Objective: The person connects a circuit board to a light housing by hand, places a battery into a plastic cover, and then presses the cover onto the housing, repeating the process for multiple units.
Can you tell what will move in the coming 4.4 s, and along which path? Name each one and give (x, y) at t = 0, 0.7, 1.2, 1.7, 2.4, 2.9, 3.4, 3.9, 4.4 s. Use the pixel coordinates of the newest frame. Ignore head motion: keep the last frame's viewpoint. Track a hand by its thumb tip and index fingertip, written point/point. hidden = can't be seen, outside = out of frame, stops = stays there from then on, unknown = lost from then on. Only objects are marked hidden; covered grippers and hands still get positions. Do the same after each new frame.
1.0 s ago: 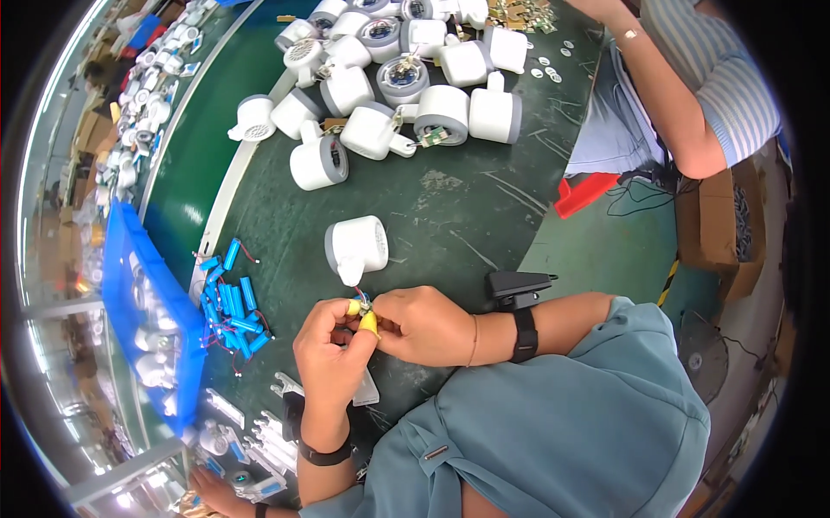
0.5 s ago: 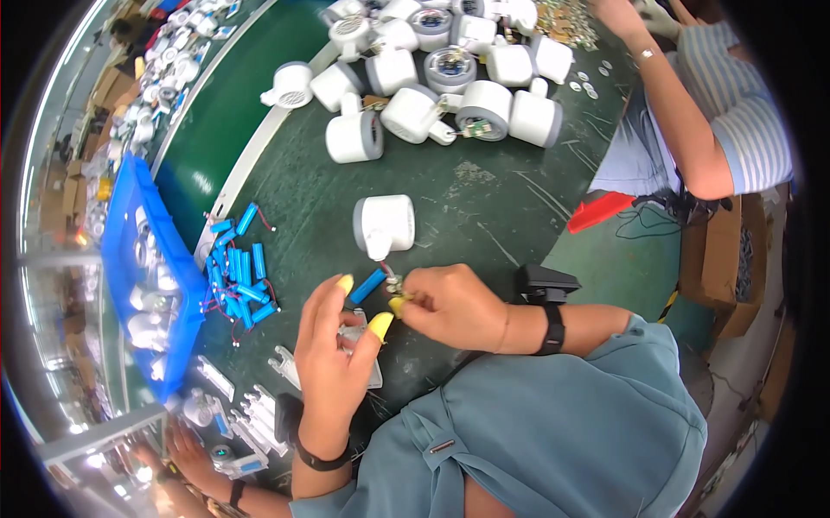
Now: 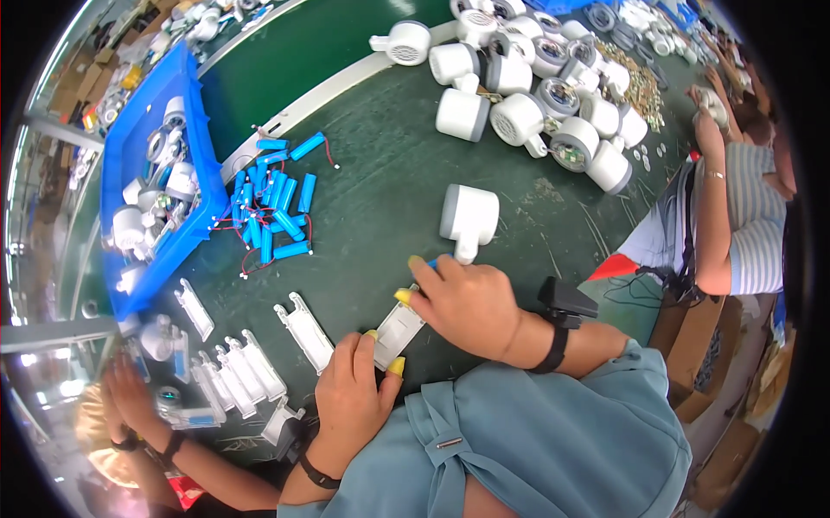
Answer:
white light housing with grey rim: (469, 215) (458, 202) (435, 247) (436, 252) (441, 254) (441, 254) (441, 254) (435, 270) (437, 266)
blue cylindrical battery: (432, 265) (428, 311) (399, 341) (374, 333) (392, 348) (398, 345) (395, 342) hidden hidden
white plastic battery cover: (397, 333) (393, 336) (390, 334) (393, 349) (394, 343) (399, 343) (399, 341) (399, 341) (411, 360)
small wired circuit board: (445, 265) (431, 268) (397, 305) (406, 307) (421, 311) (421, 311) (421, 311) (417, 327) (412, 342)
left hand: (393, 368)/(369, 336) (388, 370)/(358, 327) (387, 368)/(367, 329) (379, 351)/(376, 332) (377, 370)/(356, 325) (379, 370)/(354, 324) (377, 362)/(351, 312) (441, 287)/(409, 234) (392, 354)/(397, 335)
right hand: (417, 303)/(420, 272) (462, 320)/(444, 300) (425, 348)/(406, 329) (415, 339)/(398, 314) (428, 345)/(409, 331) (438, 351)/(428, 335) (443, 345)/(425, 321) (448, 302)/(446, 231) (453, 297)/(449, 228)

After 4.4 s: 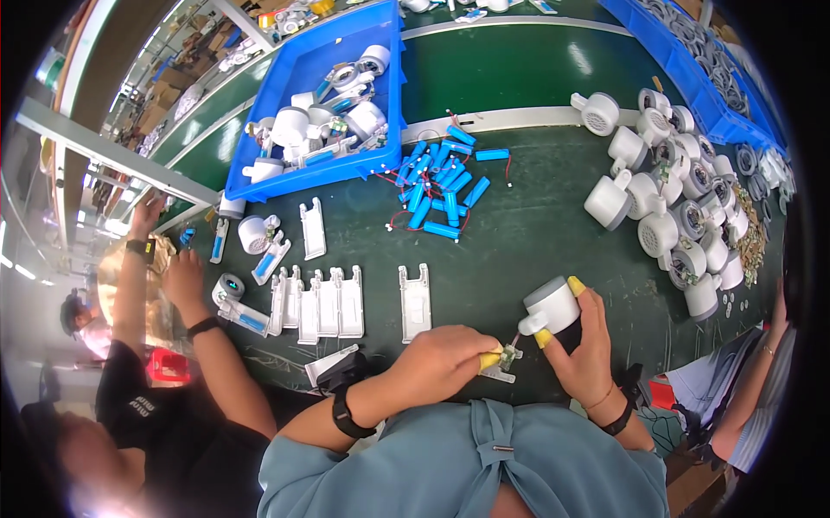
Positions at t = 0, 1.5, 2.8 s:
white plastic battery cover: (415, 304) (430, 304) (499, 356)
white plastic battery cover: (351, 304) (393, 311) (481, 323)
white plastic battery cover: (329, 306) (372, 299) (489, 287)
left hand: (477, 358)/(491, 345) (382, 332)/(376, 301) (460, 323)/(489, 300)
right hand: (547, 339)/(575, 282) (458, 336)/(439, 315) (514, 354)/(511, 321)

